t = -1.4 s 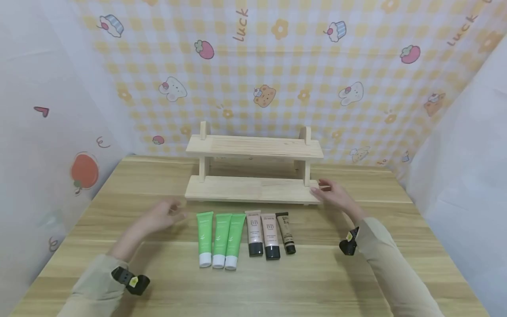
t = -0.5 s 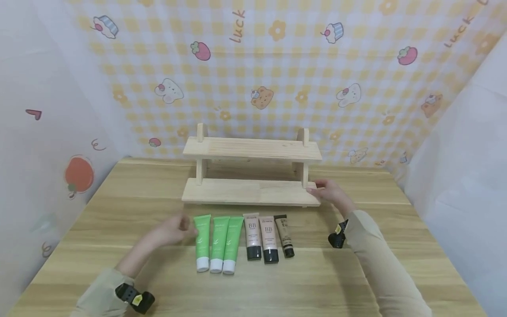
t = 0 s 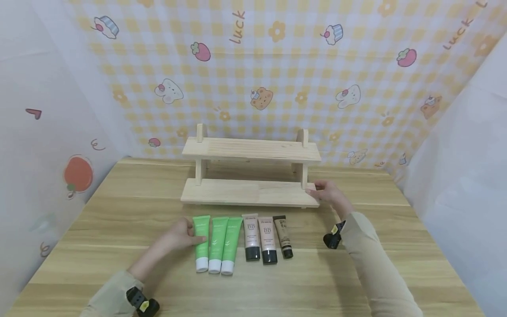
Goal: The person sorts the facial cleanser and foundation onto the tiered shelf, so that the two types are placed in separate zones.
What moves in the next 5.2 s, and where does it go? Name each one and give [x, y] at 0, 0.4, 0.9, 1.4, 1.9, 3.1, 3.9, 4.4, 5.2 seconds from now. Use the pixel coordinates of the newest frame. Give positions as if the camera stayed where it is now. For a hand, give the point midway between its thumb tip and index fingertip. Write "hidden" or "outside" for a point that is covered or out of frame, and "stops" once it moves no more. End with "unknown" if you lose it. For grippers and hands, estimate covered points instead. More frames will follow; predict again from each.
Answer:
green facial cleanser tube with white cap: [201, 243] [202, 243] [202, 244] [201, 236] [208, 222] [234, 199] [254, 184] [267, 181] [283, 163]
left hand: [196, 239] [197, 245] [196, 246] [198, 239] [204, 222] [230, 201] [250, 186] [264, 181] [280, 164]

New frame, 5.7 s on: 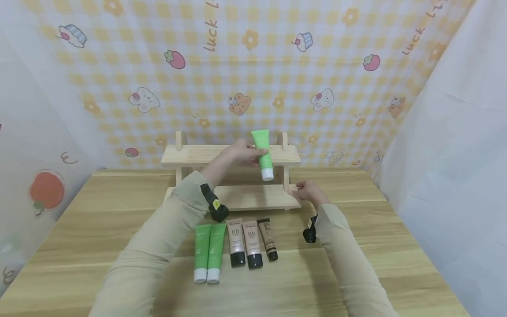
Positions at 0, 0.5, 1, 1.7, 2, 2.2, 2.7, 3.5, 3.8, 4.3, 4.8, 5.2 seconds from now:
green facial cleanser tube with white cap: [265, 155] [265, 141] [268, 133] [274, 135] stops
left hand: [260, 153] [263, 141] [266, 132] [272, 135] [267, 141] [262, 147] [244, 166] [228, 180] [218, 190] [201, 206] [189, 228] [189, 240]

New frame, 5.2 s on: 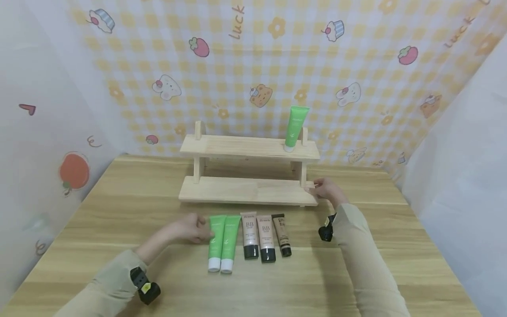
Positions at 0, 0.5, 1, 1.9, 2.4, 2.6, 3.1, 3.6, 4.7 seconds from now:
green facial cleanser tube with white cap: [216, 243] [218, 243] [219, 243] [217, 236] [221, 226] [225, 221] [232, 212] [238, 198] [247, 174]
left hand: [205, 230] [212, 241] [213, 244] [213, 239] [216, 226] [219, 221] [228, 213] [232, 198] [243, 175]

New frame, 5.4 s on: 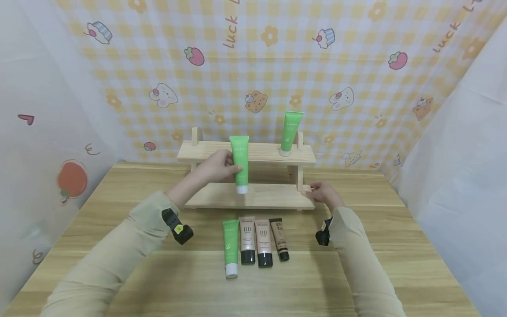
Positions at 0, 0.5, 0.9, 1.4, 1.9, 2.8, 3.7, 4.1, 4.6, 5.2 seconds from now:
green facial cleanser tube with white cap: [241, 164] [240, 148] [243, 139] [247, 130] stops
left hand: [235, 165] [237, 150] [240, 141] [244, 130] [246, 129] [241, 139] [235, 167] [228, 188] [222, 212] [222, 237]

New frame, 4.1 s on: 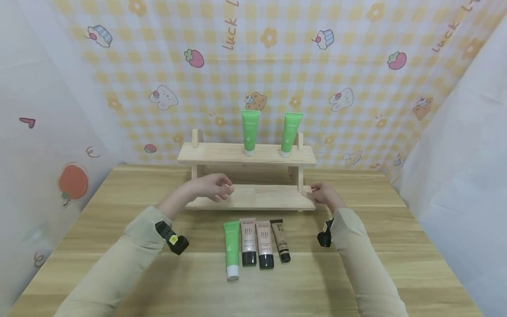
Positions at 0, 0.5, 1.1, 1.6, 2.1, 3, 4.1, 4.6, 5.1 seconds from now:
green facial cleanser tube with white cap: [232, 250] [232, 250] [232, 250] [232, 249] [235, 249] [229, 238] [221, 207] [216, 191] [213, 178]
left hand: [228, 189] [223, 213] [222, 239] [232, 248] [238, 247] [227, 240] [218, 206] [212, 191] [210, 178]

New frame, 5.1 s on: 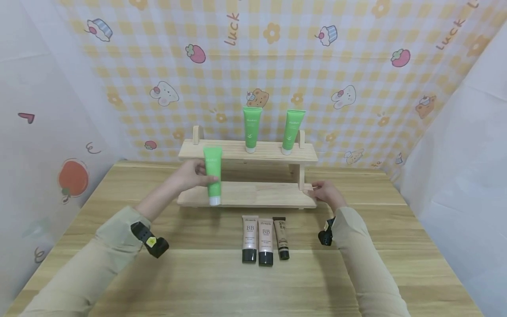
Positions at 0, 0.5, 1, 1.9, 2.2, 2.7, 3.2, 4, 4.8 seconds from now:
green facial cleanser tube with white cap: [214, 175] [209, 160] [207, 147] [207, 129] stops
left hand: [211, 175] [205, 161] [202, 147] [203, 130] [204, 128] [204, 132] [200, 144] [203, 162] [219, 178]

